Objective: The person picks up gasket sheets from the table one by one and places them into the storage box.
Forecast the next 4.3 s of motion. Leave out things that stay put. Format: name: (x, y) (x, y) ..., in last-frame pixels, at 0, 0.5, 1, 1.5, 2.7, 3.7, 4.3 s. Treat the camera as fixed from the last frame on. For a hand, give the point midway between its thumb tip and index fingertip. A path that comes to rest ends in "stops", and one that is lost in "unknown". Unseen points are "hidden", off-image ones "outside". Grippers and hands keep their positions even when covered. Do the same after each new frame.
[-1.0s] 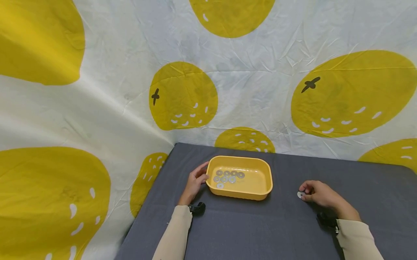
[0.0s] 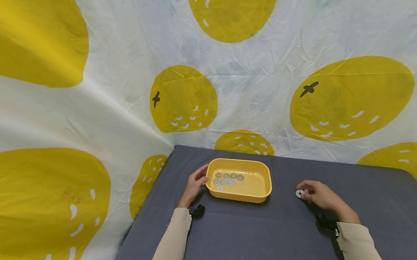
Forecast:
silver round gasket: (300, 194) (296, 186) (292, 182) (290, 182) (276, 177) (244, 173) (233, 176)
right hand: (304, 195) (302, 187) (297, 182) (295, 181) (281, 176) (249, 173) (238, 176)

